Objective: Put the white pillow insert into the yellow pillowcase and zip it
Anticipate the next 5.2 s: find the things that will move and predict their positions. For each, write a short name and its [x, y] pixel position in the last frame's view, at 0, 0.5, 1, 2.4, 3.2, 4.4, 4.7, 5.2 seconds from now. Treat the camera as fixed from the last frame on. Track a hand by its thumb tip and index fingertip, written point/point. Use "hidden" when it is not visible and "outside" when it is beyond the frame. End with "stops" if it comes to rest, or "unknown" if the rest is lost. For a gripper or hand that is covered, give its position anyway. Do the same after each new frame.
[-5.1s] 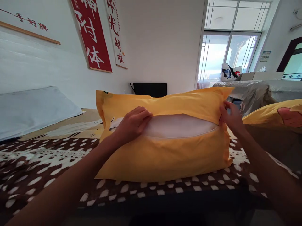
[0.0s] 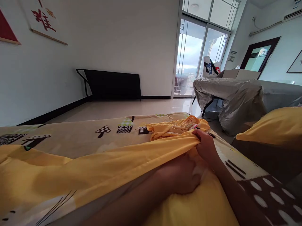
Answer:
yellow pillowcase: [123, 175] [125, 173] [125, 172] [125, 170] [130, 166] [131, 169] stops
white pillow insert: [106, 201] [111, 200] [111, 199] [104, 199] [104, 189] [159, 182] [171, 181] [173, 180]
left hand: [202, 176]/[193, 170] [200, 160]/[206, 153] [199, 163]/[197, 147] [195, 164]/[200, 165] [194, 154]/[197, 150] unknown

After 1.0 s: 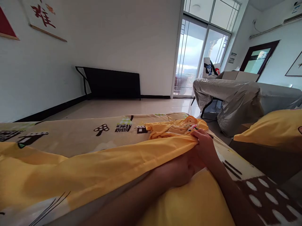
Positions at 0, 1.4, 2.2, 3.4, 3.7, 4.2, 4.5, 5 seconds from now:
yellow pillowcase: [123, 171] [123, 169] [128, 165] [129, 168] [128, 168] [128, 168] [131, 165] [131, 165]
white pillow insert: [109, 197] [101, 198] [102, 188] [157, 182] [168, 180] [171, 180] [170, 186] [170, 186]
left hand: [196, 163]/[195, 148] [193, 164]/[197, 165] [192, 154]/[195, 151] unknown
right hand: [196, 144]/[189, 141] [194, 145]/[186, 136] [196, 144]/[188, 139] [199, 147]/[189, 142] [195, 145]/[190, 141] [198, 146]/[191, 141] [197, 144]/[190, 140] [195, 142]/[188, 139]

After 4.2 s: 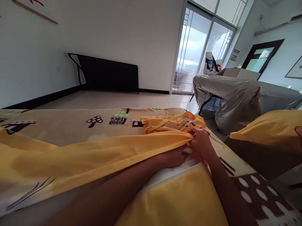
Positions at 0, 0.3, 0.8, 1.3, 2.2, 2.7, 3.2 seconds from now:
yellow pillowcase: [118, 162] [122, 159] [121, 159] [121, 160] [118, 165] [113, 168] [113, 166]
white pillow insert: [163, 175] [161, 182] [161, 182] [163, 179] [160, 182] [161, 182] [163, 179]
left hand: [191, 153]/[194, 148] [196, 158]/[195, 143] [191, 154]/[195, 140] [192, 152]/[193, 140] [190, 149]/[191, 135] [188, 148]/[189, 134] [188, 151]/[188, 136]

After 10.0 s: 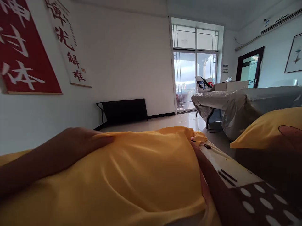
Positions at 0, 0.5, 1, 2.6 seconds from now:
yellow pillowcase: [123, 179] [85, 155] [70, 194] [82, 184]
white pillow insert: [184, 222] [81, 205] hidden hidden

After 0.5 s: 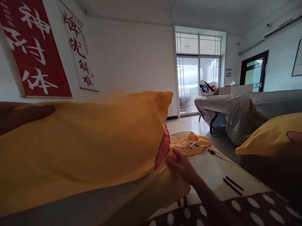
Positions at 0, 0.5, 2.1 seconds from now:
yellow pillowcase: [94, 157] [81, 193] [91, 185]
right hand: [167, 161]/[167, 158] [156, 173]/[155, 167] [169, 185]/[160, 176]

